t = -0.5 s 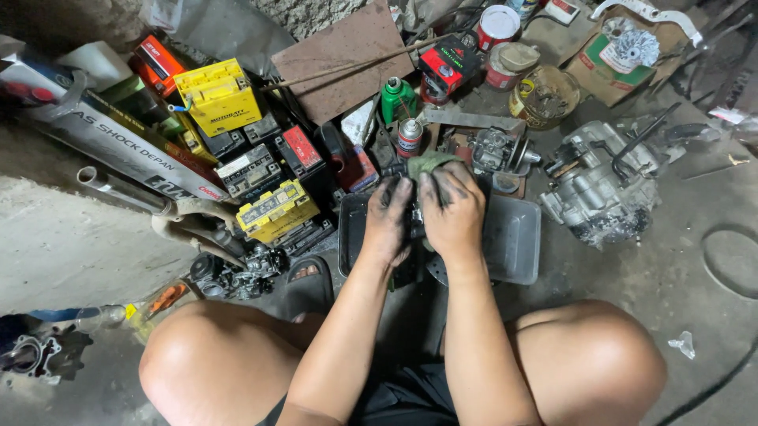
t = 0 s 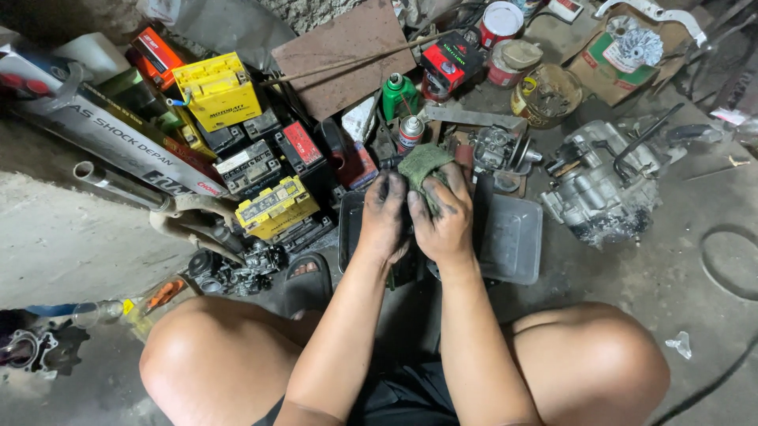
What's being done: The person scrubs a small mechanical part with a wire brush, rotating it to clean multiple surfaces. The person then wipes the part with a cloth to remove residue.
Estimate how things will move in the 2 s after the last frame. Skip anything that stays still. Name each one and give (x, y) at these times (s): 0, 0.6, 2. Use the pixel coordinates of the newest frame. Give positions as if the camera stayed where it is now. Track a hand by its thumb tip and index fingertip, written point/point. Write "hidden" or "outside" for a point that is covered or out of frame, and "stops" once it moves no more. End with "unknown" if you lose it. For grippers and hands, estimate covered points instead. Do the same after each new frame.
small black mechanical part: (409, 205) (413, 201) (382, 195)
green cloth: (425, 166) (441, 197) (445, 193)
left hand: (405, 172)/(415, 178) (418, 185)/(408, 176) (369, 174)/(379, 176)
right hand: (412, 189)/(418, 189) (464, 169)/(456, 166) (393, 190)/(381, 158)

